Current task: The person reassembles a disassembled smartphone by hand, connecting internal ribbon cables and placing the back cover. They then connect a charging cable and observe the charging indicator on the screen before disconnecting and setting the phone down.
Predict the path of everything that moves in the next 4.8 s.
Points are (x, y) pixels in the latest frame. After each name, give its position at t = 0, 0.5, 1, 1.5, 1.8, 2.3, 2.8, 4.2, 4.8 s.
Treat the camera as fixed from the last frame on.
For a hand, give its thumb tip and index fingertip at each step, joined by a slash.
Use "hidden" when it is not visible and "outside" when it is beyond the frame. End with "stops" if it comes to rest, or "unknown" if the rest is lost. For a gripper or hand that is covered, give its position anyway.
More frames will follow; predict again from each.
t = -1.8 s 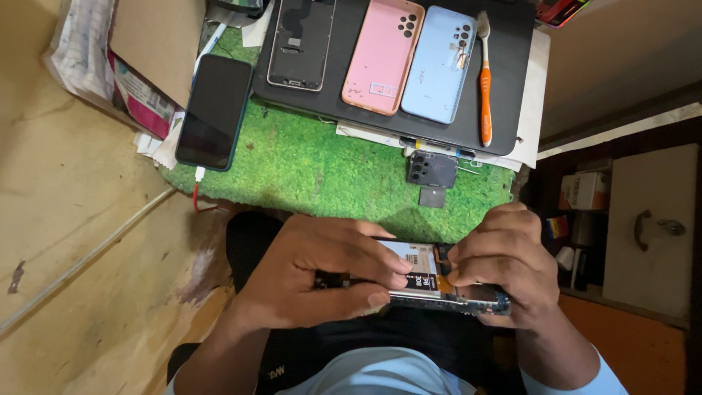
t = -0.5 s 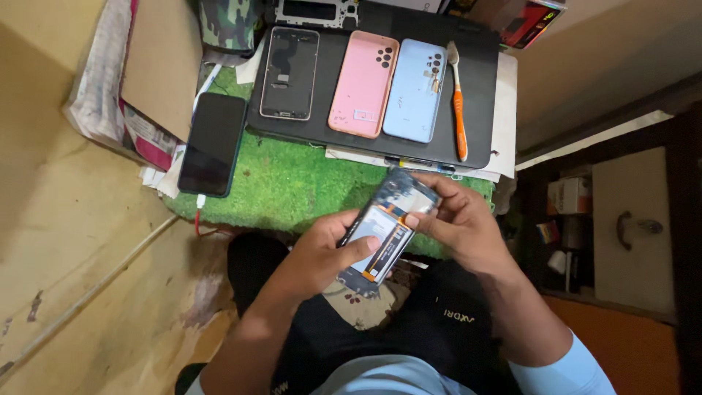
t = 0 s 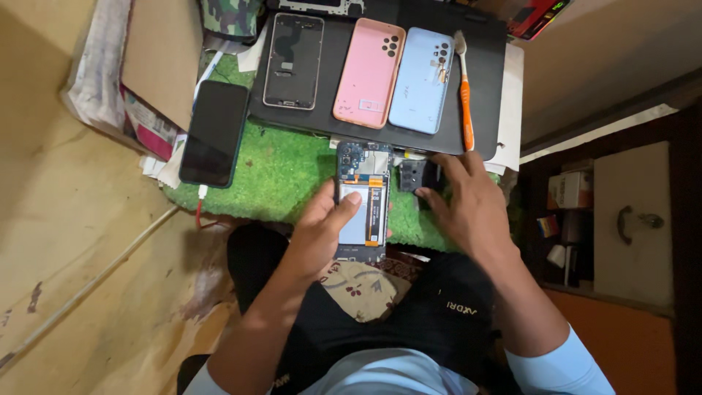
opened smartphone with exposed battery: (362, 202) (384, 211) (396, 223) (396, 223) (398, 224) (400, 227) (406, 227) (404, 235) (404, 229)
black plastic motherboard cover: (421, 177) (436, 183) (408, 194) (419, 194) (413, 194) (410, 199) (415, 207) (413, 219) (406, 224)
left hand: (358, 195)/(368, 182) (381, 206)/(389, 199) (388, 220)/(402, 206) (383, 214)/(398, 212) (388, 214)/(402, 213) (389, 206)/(404, 216) (395, 213)/(406, 210) (401, 218)/(410, 204) (403, 223)/(404, 207)
right hand: (419, 195)/(438, 156) (459, 182)/(464, 169) (426, 193)/(429, 176) (440, 187)/(442, 179) (435, 190)/(437, 179) (425, 197)/(432, 180) (432, 205)/(428, 196) (427, 206)/(425, 201) (416, 223)/(421, 210)

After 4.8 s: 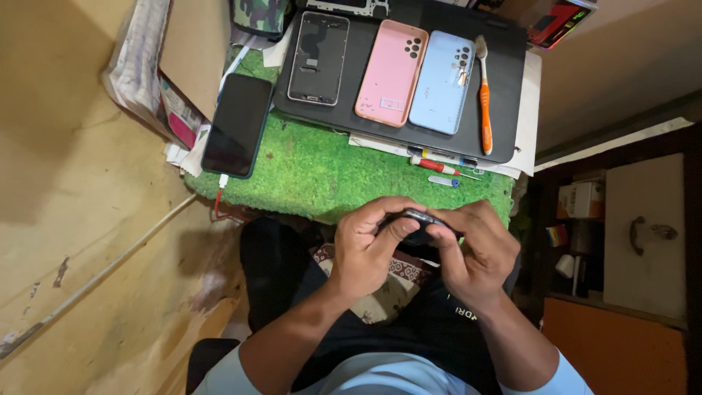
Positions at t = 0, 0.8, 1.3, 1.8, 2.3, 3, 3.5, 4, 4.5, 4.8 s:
opened smartphone with exposed battery: (417, 228) (409, 245) (407, 252) (408, 249) (408, 250) (423, 251) (425, 264) (433, 263) (432, 266) (429, 272)
black plastic motherboard cover: (420, 223) (421, 224) (418, 227) (416, 228) (421, 229) (446, 221) (449, 231) (455, 238) stops
left hand: (416, 222)/(418, 207) (408, 211)/(415, 208) (408, 210)/(410, 214) (408, 215)/(412, 211) (413, 219)/(413, 213) (414, 222)/(447, 209) (419, 228)/(454, 234) (431, 252)/(453, 225) stops
right hand: (430, 223)/(435, 210) (432, 212)/(431, 204) (427, 213)/(427, 206) (427, 218)/(428, 206) (430, 215)/(431, 204) (461, 216)/(466, 194) (460, 218)/(467, 203) (468, 231)/(468, 203) (462, 232)/(460, 214) (460, 232)/(458, 212)

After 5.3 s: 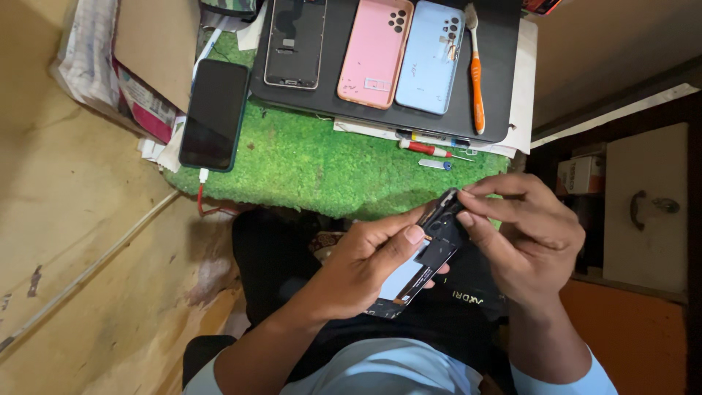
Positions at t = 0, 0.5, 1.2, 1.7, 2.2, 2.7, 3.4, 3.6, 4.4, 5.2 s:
opened smartphone with exposed battery: (419, 257) (424, 258) (417, 267) (415, 269) (415, 278) (413, 282) (425, 247) (434, 247) (429, 244) (426, 269)
black plastic motherboard cover: (444, 223) (450, 231) (439, 238) (437, 241) (442, 243) (441, 246) (448, 210) (450, 209) (454, 207) (444, 239)
left hand: (417, 230)/(442, 201) (426, 245)/(449, 213) (420, 234)/(406, 253) (430, 244)/(411, 250) (420, 233)/(418, 259) (422, 232)/(414, 265) (410, 212)/(437, 226) (407, 221)/(446, 227) (409, 217)/(453, 213) (421, 232)/(423, 261)
right hand: (464, 215)/(471, 193) (465, 227)/(469, 187) (436, 229)/(428, 210) (436, 232)/(430, 217) (447, 226)/(444, 200) (450, 217)/(444, 203) (455, 203)/(456, 175) (459, 199)/(459, 177) (464, 242)/(474, 233) (452, 220)/(443, 218)

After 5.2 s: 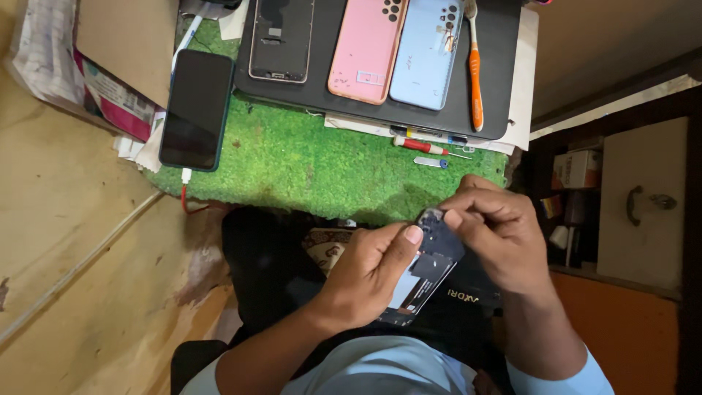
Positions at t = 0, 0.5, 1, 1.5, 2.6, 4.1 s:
opened smartphone with exposed battery: (421, 269) (416, 282) (415, 274) (418, 271) (412, 232) (419, 243)
black plastic motherboard cover: (440, 238) (436, 245) (436, 238) (431, 231) (413, 199) (425, 211)
left hand: (417, 231)/(418, 260) (413, 233)/(420, 261) (414, 231)/(413, 258) (407, 209)/(421, 245) (388, 193)/(407, 213) (410, 214)/(428, 224)
right hand: (448, 218)/(439, 216) (445, 219)/(440, 228) (446, 215)/(441, 226) (441, 203)/(432, 200) (436, 208)/(436, 184) (435, 206)/(437, 194)

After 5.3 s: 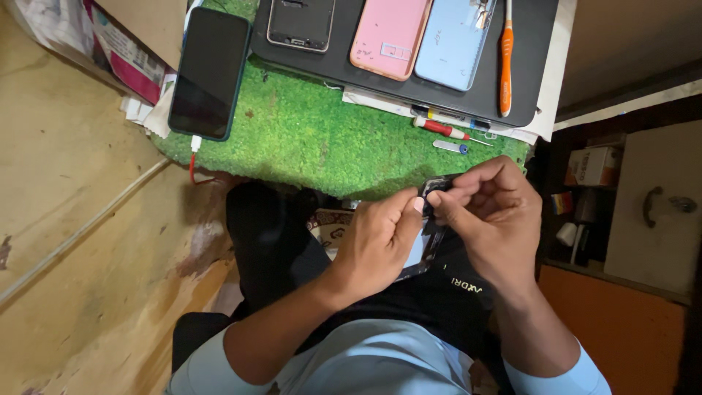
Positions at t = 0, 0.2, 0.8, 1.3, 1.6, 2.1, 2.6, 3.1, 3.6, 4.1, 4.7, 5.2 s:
opened smartphone with exposed battery: (426, 228) (432, 231) (428, 242) (422, 214) (405, 169) (373, 155) (414, 122) (397, 118) (403, 110) (416, 115) (429, 126) (439, 121)
black plastic motherboard cover: (440, 201) (445, 200) (442, 207) (430, 177) (403, 134) (360, 129) hidden hidden hidden hidden hidden hidden
red charging cable with white plug: (195, 146) (195, 146) (195, 146) (195, 146) (195, 146) (195, 146) (201, 145) (207, 138) (227, 159) (378, 192) (401, 193) (400, 192)
left hand: (423, 200)/(425, 207) (427, 219)/(430, 211) (427, 225)/(440, 220) (414, 203)/(428, 178) (401, 169)/(406, 139) (359, 156)/(366, 143) (232, 138)/(204, 132) (224, 132)/(214, 132) (247, 151)/(235, 152) (386, 195)/(384, 180) (406, 199)/(404, 189) (406, 195)/(404, 188)
right hand: (439, 197)/(458, 185) (439, 196)/(475, 163) (449, 189)/(435, 183) (443, 185)/(437, 163) (411, 193)/(419, 125) (370, 208)/(404, 112) (419, 171)/(404, 89) (415, 138)/(386, 102) (416, 124)/(402, 97) (428, 124)/(418, 94) (439, 137)/(427, 108) (444, 135)/(445, 106)

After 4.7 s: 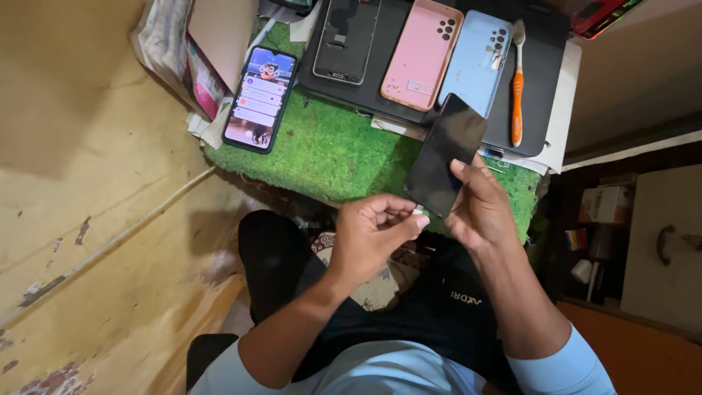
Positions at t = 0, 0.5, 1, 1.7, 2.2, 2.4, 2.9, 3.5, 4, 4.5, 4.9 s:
opened smartphone with exposed battery: (445, 156) (455, 152) (471, 151) (466, 157) (449, 169) (439, 175) (432, 171) (429, 178) (427, 187) stops
red charging cable with white plug: (418, 212) (417, 211) (419, 215) (414, 219) (413, 234) (413, 240) (417, 235) (414, 238) (411, 245) stops
left hand: (421, 221)/(420, 212) (422, 217)/(420, 212) (424, 219)/(421, 219) (421, 222)/(418, 218) (416, 223)/(416, 208) (409, 211)/(412, 161) (412, 198)/(415, 135) (407, 204)/(415, 146) (405, 209)/(417, 152) stops
right hand: (454, 166)/(445, 140) (459, 164)/(461, 138) (465, 177)/(476, 143) (458, 184)/(472, 143) (448, 190)/(448, 159) (438, 196)/(437, 163) (439, 190)/(440, 147) (443, 202)/(439, 157) (438, 222)/(439, 165) stops

